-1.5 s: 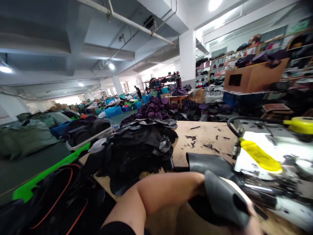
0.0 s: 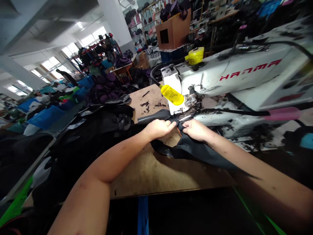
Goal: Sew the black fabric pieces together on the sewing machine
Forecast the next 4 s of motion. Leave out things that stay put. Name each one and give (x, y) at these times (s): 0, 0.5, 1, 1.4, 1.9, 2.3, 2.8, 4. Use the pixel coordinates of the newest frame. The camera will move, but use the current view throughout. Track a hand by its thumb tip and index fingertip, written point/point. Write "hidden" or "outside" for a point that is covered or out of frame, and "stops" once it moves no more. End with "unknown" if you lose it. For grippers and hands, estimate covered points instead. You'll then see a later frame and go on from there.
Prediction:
black leatherette band: (181, 144) (177, 142) (160, 130) (155, 129) (157, 127) (156, 124) (154, 124) (150, 121)
black scissors: hidden hidden hidden hidden hidden (210, 154) (210, 154) (198, 150)
left hand: (169, 128)/(174, 124) (174, 127)/(174, 127) (180, 126)/(179, 125) (181, 136)/(179, 135) (181, 134)/(180, 131) (180, 134)/(180, 133) (180, 130)/(179, 124) (159, 119)/(159, 118)
right hand: (184, 130)/(188, 131) (180, 128)/(186, 131) (180, 128)/(179, 127) (179, 136)/(179, 136) unknown

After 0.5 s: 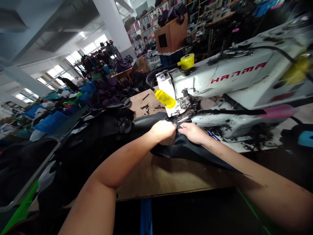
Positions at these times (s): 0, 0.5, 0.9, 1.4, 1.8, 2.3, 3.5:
black leatherette band: (176, 144) (159, 132) (154, 131) (156, 129) (155, 126) (154, 126) (149, 124)
left hand: (173, 129)/(173, 128) (178, 128)/(178, 126) (179, 137)/(178, 136) (180, 135)/(178, 133) (179, 135)/(178, 134) (179, 132)/(177, 126) (158, 121)/(159, 120)
right hand: (179, 130)/(184, 132) (178, 130)/(178, 128) (178, 137)/(178, 137) unknown

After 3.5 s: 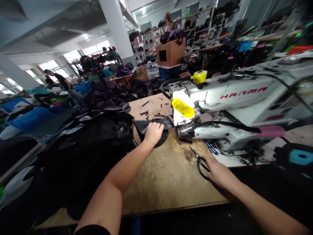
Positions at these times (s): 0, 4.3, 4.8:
black leatherette band: (152, 131) (173, 167) (173, 167)
black oval leatherette panel: hidden outside (212, 224)
black scissors: (201, 163) (192, 159) (192, 159)
left hand: (161, 129)/(161, 128) outside (185, 171)/(184, 171)

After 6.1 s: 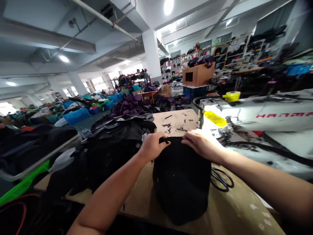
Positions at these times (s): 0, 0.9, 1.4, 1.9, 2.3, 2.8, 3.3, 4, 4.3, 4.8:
black leatherette band: hidden hidden hidden (157, 137) (157, 151) (158, 154) (155, 144) (152, 153) (153, 153) hidden
black oval leatherette panel: (182, 178) (179, 182) (185, 166) (184, 153) (176, 140) (180, 143) (178, 140) (176, 143) (178, 144) (181, 155)
left hand: (170, 142)/(167, 139) (169, 139)/(171, 141) (202, 144)/(203, 144) (200, 134)/(200, 132) (191, 165)/(190, 167) (201, 158)/(203, 151) (200, 152)/(202, 152) (206, 153)/(206, 148) (203, 156)/(204, 150) (212, 160)/(207, 149)
right hand: (182, 140)/(187, 143) (189, 152)/(200, 159) (210, 158)/(220, 167) (208, 148)/(215, 156) (205, 146)/(211, 155) (209, 150)/(211, 156) (207, 151)/(209, 158) (205, 152)/(204, 155) (203, 156)/(203, 161) (207, 158)/(203, 156)

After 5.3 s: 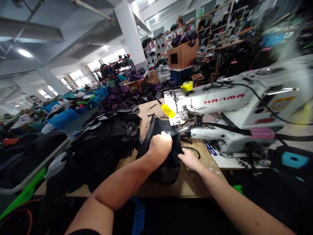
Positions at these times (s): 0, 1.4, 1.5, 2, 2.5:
black oval leatherette panel: (160, 147) (159, 128) (159, 128) (154, 127) (155, 131)
left hand: (166, 140)/(166, 142) (175, 137)/(176, 135) (174, 138)/(176, 135) (176, 136)/(176, 136) (172, 137)/(173, 136)
right hand: (179, 155)/(176, 153) (182, 140)/(181, 141) (183, 142)/(183, 143) (180, 138)/(179, 140) (180, 143)/(181, 143)

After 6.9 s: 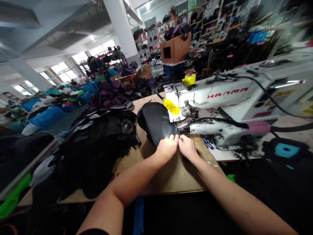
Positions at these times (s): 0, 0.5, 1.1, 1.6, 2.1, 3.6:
black oval leatherette panel: (157, 122) (154, 120) (154, 120) (149, 125) (147, 133) (148, 139)
left hand: (175, 142)/(176, 136) (174, 135)/(174, 131) (166, 139)/(166, 138) (172, 139)/(170, 139) (180, 140)/(179, 138) (131, 134)/(131, 138)
right hand: (179, 139)/(181, 143) (177, 132)/(179, 136) (177, 134)/(176, 134) (175, 132)/(176, 135) (176, 130)/(180, 135) (182, 153)/(179, 147)

